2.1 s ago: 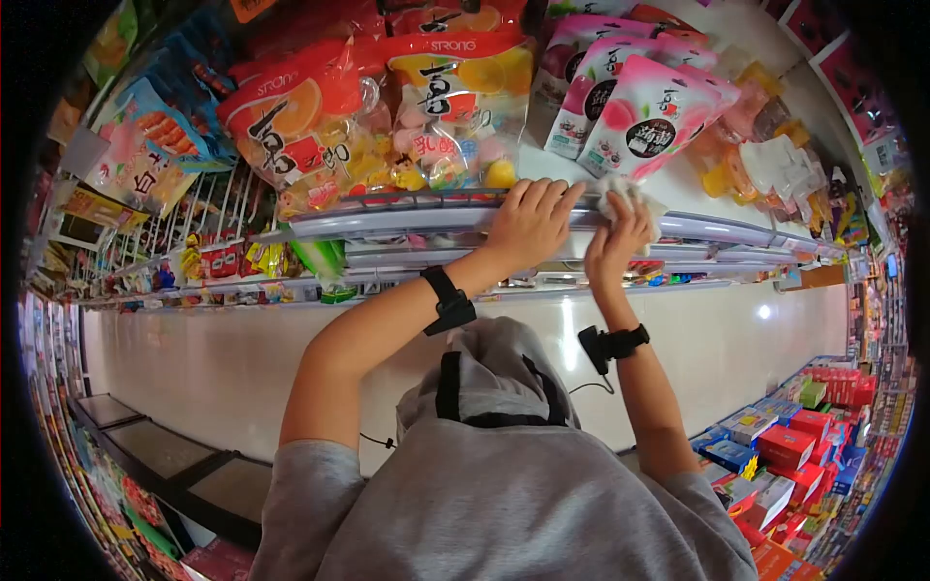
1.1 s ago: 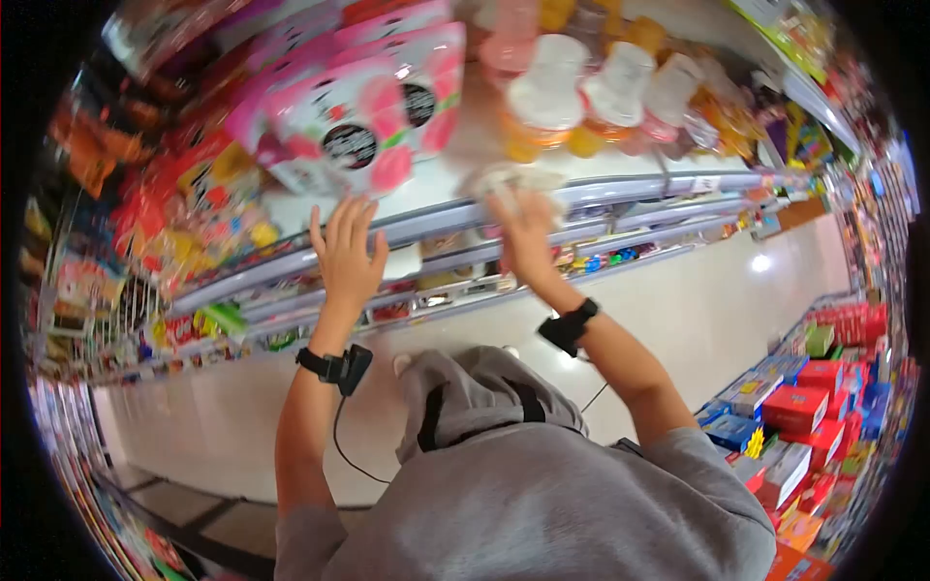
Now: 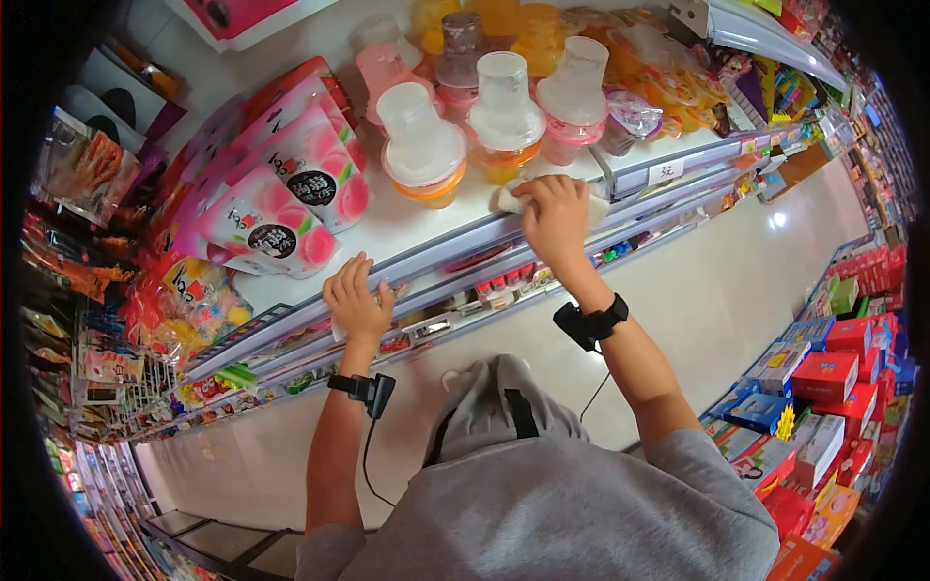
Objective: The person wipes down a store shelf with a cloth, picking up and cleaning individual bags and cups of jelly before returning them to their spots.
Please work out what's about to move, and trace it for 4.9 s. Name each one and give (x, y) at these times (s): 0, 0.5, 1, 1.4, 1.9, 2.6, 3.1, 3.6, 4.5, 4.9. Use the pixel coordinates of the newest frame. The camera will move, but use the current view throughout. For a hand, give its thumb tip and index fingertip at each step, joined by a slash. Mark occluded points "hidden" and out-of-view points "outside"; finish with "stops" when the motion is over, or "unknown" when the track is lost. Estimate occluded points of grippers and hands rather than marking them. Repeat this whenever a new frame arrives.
white cleaning cloth: (549, 202) (389, 264) (386, 267) (451, 229) (451, 254) (618, 193) (699, 149) (682, 154) (511, 234) (488, 287)
left hand: (383, 282)/(369, 260) (380, 287)/(355, 257) (371, 312)/(360, 284) (383, 309)/(374, 274) (406, 291)/(393, 264) (612, 225)/(610, 182) (580, 217)/(592, 194) (539, 300)/(541, 293) (415, 293)/(390, 281) (413, 289)/(387, 275)
right hand: (535, 203)/(527, 194) (382, 284)/(366, 261) (398, 305)/(367, 293) (447, 275)/(436, 243) (468, 289)/(432, 272) (652, 213)/(633, 198) (707, 182)/(707, 155) (681, 193)/(687, 162) (544, 261)/(513, 254) (525, 310)/(493, 309)

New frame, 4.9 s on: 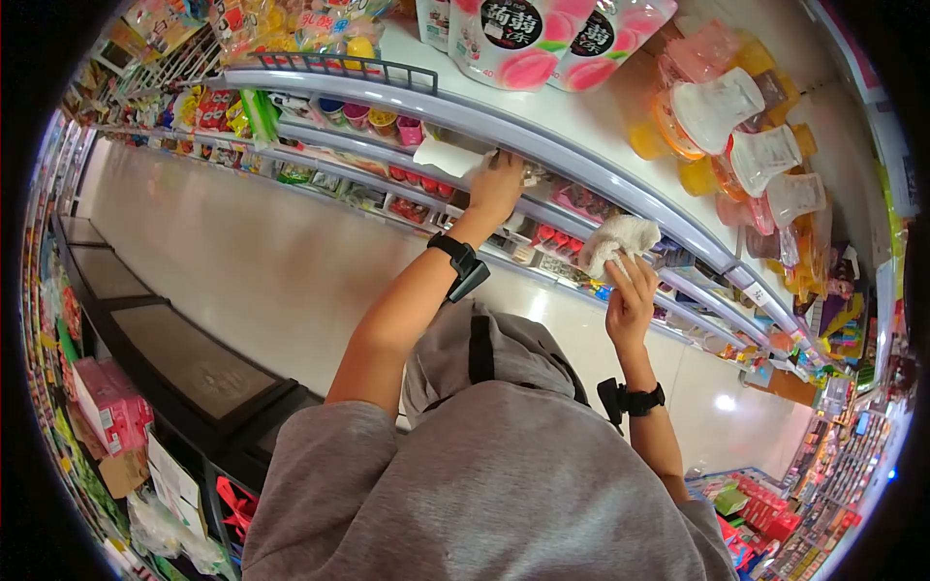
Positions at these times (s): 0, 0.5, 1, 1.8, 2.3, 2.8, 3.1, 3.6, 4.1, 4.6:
white cleaning cloth: (618, 244) (596, 248) (551, 260) (502, 331) (414, 315) (417, 356) (495, 311) (566, 266) (576, 246) (576, 241)
clear candy jar with cartoon face: (513, 170) (528, 223) (508, 262) (527, 355) (347, 303) (374, 308) (452, 273) (521, 183) hidden hidden
left hand: (523, 182)/(517, 151) (541, 242)/(517, 197) (509, 257)/(497, 229) (545, 356)/(540, 320) (350, 297)/(346, 272) (396, 339)/(367, 269) (458, 306)/(452, 238) (514, 195)/(523, 168) (519, 179)/(521, 164) (518, 184)/(523, 164)
right hand: (623, 287)/(611, 263) (620, 280)/(609, 250) (558, 267)/(550, 230) (524, 324)/(508, 327) (409, 289)/(396, 272) (414, 286)/(392, 291) (506, 263)/(483, 260) (592, 245)/(572, 251) (596, 221)/(579, 232) (594, 215)/(583, 222)

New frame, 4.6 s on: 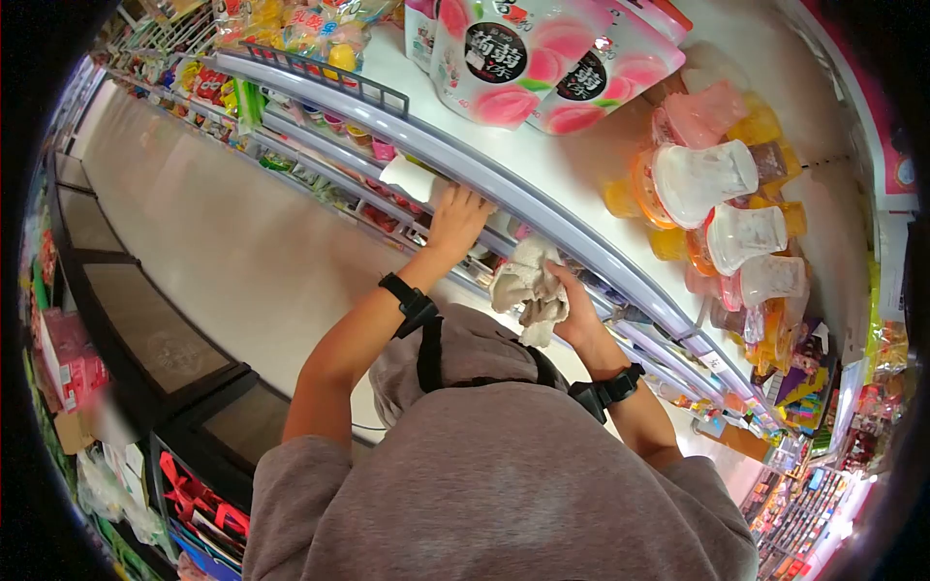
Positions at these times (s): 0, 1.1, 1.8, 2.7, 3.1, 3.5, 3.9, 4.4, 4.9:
white cleaning cloth: (529, 288) (322, 245) (289, 254) (295, 232) (258, 204) (238, 226) (232, 240) (222, 248) (221, 275)
candy cup with blue lid: hidden hidden hidden (271, 120) (235, 170) (200, 174) (194, 180) (182, 190) (188, 196)
left hand: (482, 218)/(491, 198) (314, 113)/(326, 91) (319, 112)/(333, 85) (274, 136)/(270, 99) (239, 193)/(238, 152) (216, 198)/(203, 138) (211, 201)/(194, 146) (200, 209)/(179, 157) (205, 211)/(182, 160)
right hand: (553, 264)/(541, 269) (341, 220)/(338, 227) (305, 230)/(307, 235) (312, 212)/(309, 217) (272, 159)/(282, 144) (260, 149)/(247, 155) (253, 155)/(249, 161) (239, 165)/(236, 166) (238, 202)/(248, 188)

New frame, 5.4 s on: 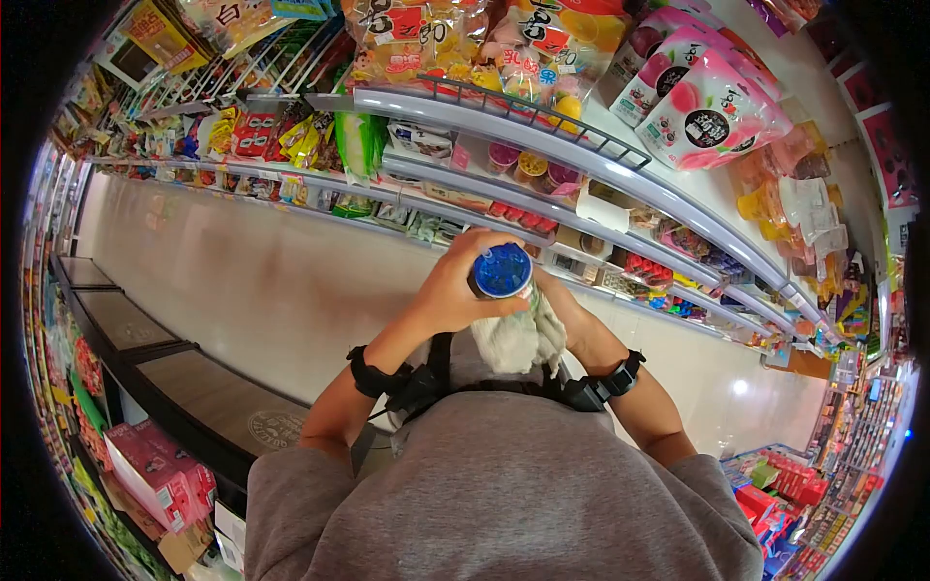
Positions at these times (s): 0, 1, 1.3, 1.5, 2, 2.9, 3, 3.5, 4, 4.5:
white cleaning cloth: (517, 336) (545, 319) (540, 323) (538, 327) (548, 332) (549, 333) (548, 333) (552, 331) (582, 267) (536, 324)
candy cup with blue lid: (503, 272) (491, 169) (489, 150) (490, 145) (483, 140) (486, 146) (494, 150) (486, 148) (478, 146) (478, 146)
candy cup with magenta lid: (501, 155) (501, 155) (501, 155) (501, 155) (501, 155) (501, 155) (501, 155) (505, 155) (496, 209) (520, 291)
left hand: (525, 306)/(518, 244) (485, 183)/(495, 153) (492, 160)/(481, 126) (492, 156)/(488, 120) (487, 156)/(473, 120) (486, 168)/(482, 121) (497, 173)/(492, 122) (519, 168)/(508, 124) (509, 228)/(496, 188) (529, 321)/(523, 262)
right hand: (519, 264)/(493, 275) (565, 279)/(547, 294) (564, 284)/(546, 305) (564, 291)/(547, 309) (573, 295)/(552, 312) (573, 297)/(551, 310) (574, 297)/(553, 310) (577, 296)/(557, 314) (616, 265)/(587, 272) (529, 256)/(512, 274)

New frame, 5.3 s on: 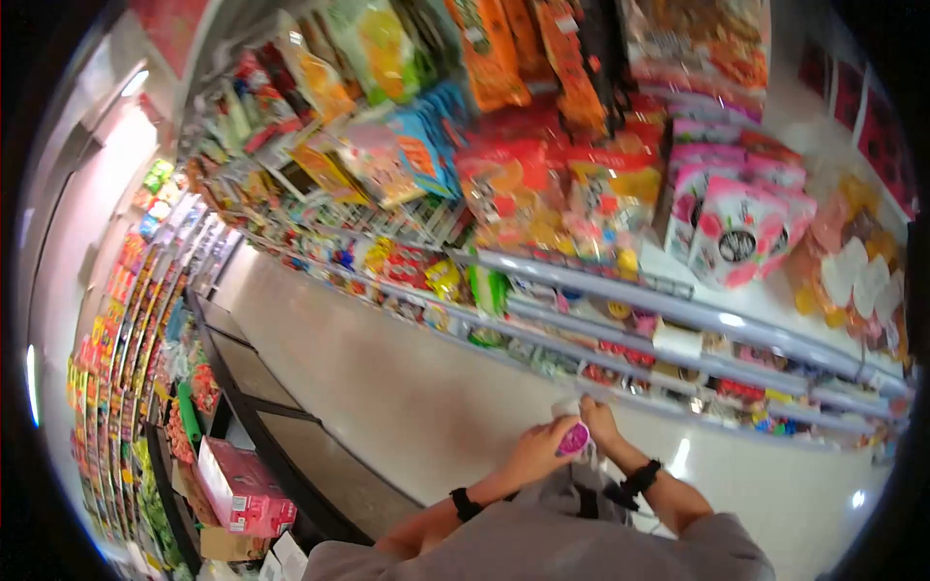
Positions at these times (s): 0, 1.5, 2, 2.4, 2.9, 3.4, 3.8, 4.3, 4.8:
white cleaning cloth: (570, 413) (586, 457) (629, 446) (630, 441) (635, 434) (645, 443) (650, 450) (660, 387) (631, 435)
candy cup with magenta lid: (573, 437) (572, 429) (584, 331) (598, 307) (599, 297) stops
candy cup with yellow lid: (618, 311) (618, 311) (618, 311) (618, 311) (618, 311) (620, 302) (616, 301) (606, 361) (618, 412)
left hand: (577, 454)/(576, 420) (563, 441)/(588, 418) (583, 348)/(593, 320) (594, 321)/(610, 295) (603, 316)/(602, 278) (622, 324)/(620, 286) (629, 319)/(624, 284) (624, 382)/(621, 346) (617, 435)/(635, 392)
right hand: (587, 397)/(582, 414) (604, 409)/(595, 424) (654, 428)/(640, 433) (659, 428)/(646, 428) (665, 419)/(652, 418) (676, 430)/(664, 426) (679, 439)/(668, 434) (671, 405)/(676, 383) (646, 398)/(630, 401)

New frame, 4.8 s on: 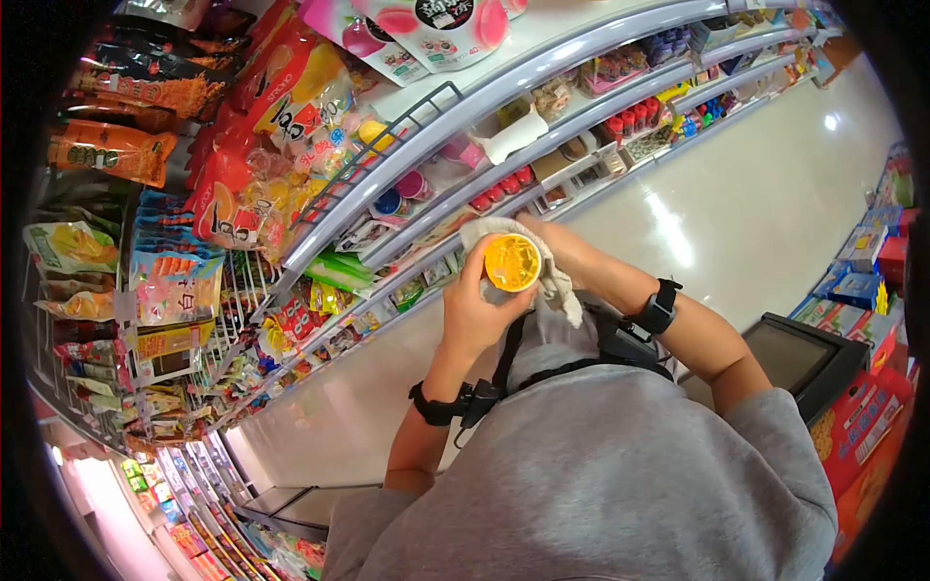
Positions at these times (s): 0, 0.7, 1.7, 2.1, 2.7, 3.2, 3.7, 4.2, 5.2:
white cleaning cloth: (546, 270) (515, 206) (562, 284) (569, 285) (569, 215) (555, 242) (567, 259) (551, 258) (582, 275)
candy cup with yellow lid: (511, 263) (495, 255) (523, 303) (542, 309) (563, 272) (458, 232) (443, 176) (442, 178) hidden
left hand: (527, 287)/(495, 233) (520, 273)/(483, 256) (548, 325)/(534, 271) (555, 328)/(552, 273) (565, 299)/(566, 229) (466, 247)/(440, 211) (449, 184)/(433, 166) (448, 174)/(426, 160) (468, 162)/(448, 152)
right hand: (519, 224)/(508, 243) (537, 190)/(511, 197) (553, 245)/(558, 270) (564, 241)/(546, 258) (588, 180)/(571, 221) (541, 202)/(556, 228) (572, 212)/(576, 246) (552, 214)/(562, 249) (586, 229)/(587, 261)

